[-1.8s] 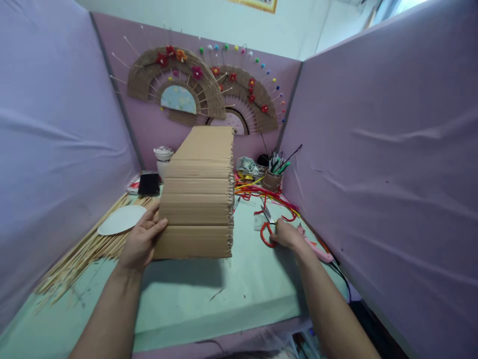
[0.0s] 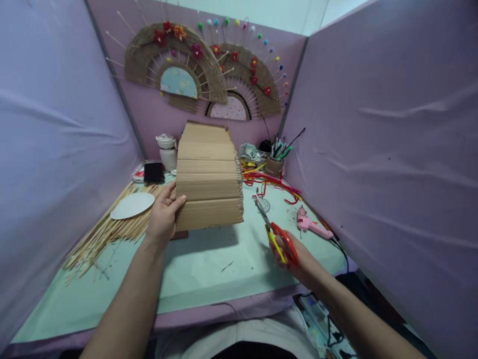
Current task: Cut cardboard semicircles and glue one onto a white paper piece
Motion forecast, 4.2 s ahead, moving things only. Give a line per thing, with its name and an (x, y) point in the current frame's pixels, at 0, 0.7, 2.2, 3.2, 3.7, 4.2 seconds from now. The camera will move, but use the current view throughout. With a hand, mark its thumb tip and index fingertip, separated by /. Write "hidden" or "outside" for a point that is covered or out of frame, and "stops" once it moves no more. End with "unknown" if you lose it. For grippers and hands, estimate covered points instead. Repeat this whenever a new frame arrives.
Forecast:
large cardboard sheet: (208, 179) (226, 164) (240, 172) (259, 181) (265, 180) (233, 158)
red and yellow scissors: (274, 234) (259, 272) (256, 255) (269, 249) (279, 255) (283, 261)
left hand: (188, 195)/(181, 178) (200, 179)/(191, 159) (222, 191)/(205, 161) (239, 207)/(226, 172) (241, 207)/(231, 177) (219, 169)/(218, 164)
right hand: (271, 233)/(274, 235) (258, 290)/(248, 266) (248, 252)/(251, 266) (260, 243)/(254, 254) (273, 256)/(269, 267) (297, 268)/(268, 268)

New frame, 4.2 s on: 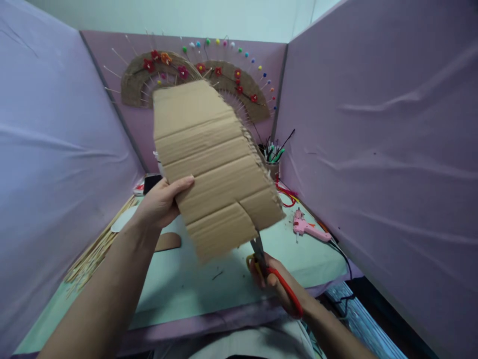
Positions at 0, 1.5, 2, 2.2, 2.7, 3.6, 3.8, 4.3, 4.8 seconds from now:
large cardboard sheet: (211, 168) (177, 170) (176, 179) (173, 182) (175, 181) (174, 186) (157, 191) (182, 191) (191, 190)
red and yellow scissors: (266, 268) (244, 240) (246, 239) (248, 237) (250, 237) (253, 235) (252, 235) (252, 237) (251, 241)
left hand: (196, 179)/(198, 174) (223, 185)/(213, 181) (221, 191)/(213, 188) (224, 192)/(214, 188) (232, 197)/(221, 194) (235, 203)/(229, 206) (232, 205)/(226, 206) stops
right hand: (275, 276)/(254, 276) (235, 234)/(230, 241) (241, 226)/(235, 242) (240, 227)/(241, 243) (242, 233)/(243, 245) (247, 228)/(242, 243) (246, 225)/(242, 243) (249, 228)/(243, 242) (257, 235)/(239, 244)

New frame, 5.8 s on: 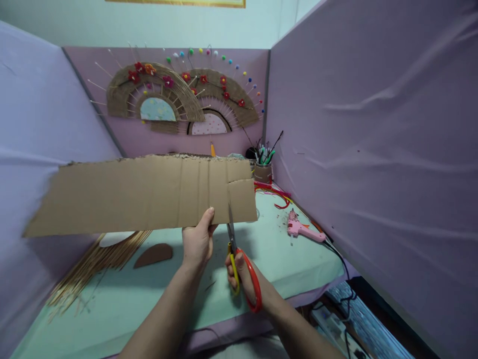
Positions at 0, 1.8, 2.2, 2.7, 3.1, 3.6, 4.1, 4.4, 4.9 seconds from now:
large cardboard sheet: (148, 194) (138, 194) (151, 191) (144, 195) (148, 196) (150, 195) (144, 207) (201, 196) (142, 198)
red and yellow scissors: (236, 258) (236, 260) (239, 259) (239, 257) (239, 254) (243, 249) (242, 245) (244, 244) (242, 250)
left hand: (214, 207)/(207, 209) (216, 208)/(208, 209) (215, 207)/(207, 211) (214, 207)/(203, 202) (215, 208)/(205, 206) (221, 211)/(214, 214) (216, 215)/(212, 217) (216, 218)/(211, 211) (216, 211)/(210, 214)
right hand: (240, 253)/(226, 266) (239, 255)/(219, 261) (245, 258)/(225, 264) (245, 253)/(225, 262) (244, 252)/(225, 260) (246, 239)/(229, 251) (246, 239)/(228, 250) (247, 246)/(229, 245) (238, 244)/(231, 252)

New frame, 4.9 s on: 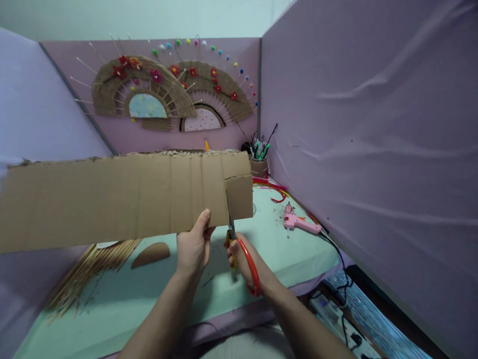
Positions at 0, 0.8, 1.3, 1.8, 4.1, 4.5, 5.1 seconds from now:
large cardboard sheet: (131, 199) (156, 210) (169, 208) (143, 197) (42, 270) (62, 258) (33, 274)
red and yellow scissors: (237, 246) (243, 232) (244, 230) (248, 252) (265, 231) (264, 230) (247, 218)
small cardboard rectangle: hidden hidden hidden hidden (248, 253) (248, 252) (230, 240)
left hand: (210, 209)/(204, 212) (219, 222)/(216, 223) (220, 221)/(216, 218) (206, 210)/(200, 209) outside (26, 259)/(10, 259) (129, 232)/(122, 223)
right hand: (231, 241)/(227, 249) (236, 228)/(237, 240) (235, 227)/(237, 240) (239, 252)/(238, 257) (246, 236)/(254, 236) (246, 236)/(255, 236) (228, 226)/(239, 225)

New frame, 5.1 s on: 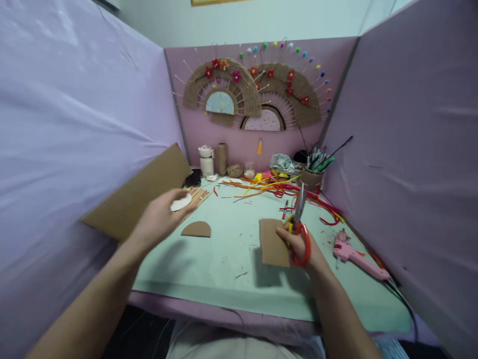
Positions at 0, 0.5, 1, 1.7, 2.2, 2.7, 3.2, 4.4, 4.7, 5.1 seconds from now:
red and yellow scissors: (297, 227) (284, 202) (282, 204) (261, 215) (254, 223) (255, 221) (256, 222) (249, 228) stops
small cardboard rectangle: (274, 242) (253, 204) (248, 201) (224, 191) (225, 192) (228, 192) (228, 194) (220, 199) (219, 200) (224, 201)
left hand: (196, 203)/(189, 194) (252, 210)/(248, 208) (236, 195)/(233, 195) (228, 194)/(230, 194) (229, 195)/(233, 195) (232, 197)/(234, 196) (233, 197)/(234, 196) (232, 197)/(227, 196) (231, 197)/(225, 195) (236, 200)/(231, 198)
right hand: (276, 228)/(285, 231) (266, 198)/(271, 203) (263, 202)/(273, 205) (251, 212)/(253, 221) (243, 220)/(246, 229) (245, 216)/(247, 228) (247, 215)/(248, 228) (240, 223)/(246, 236) (240, 224)/(243, 237) (245, 222)/(243, 234)

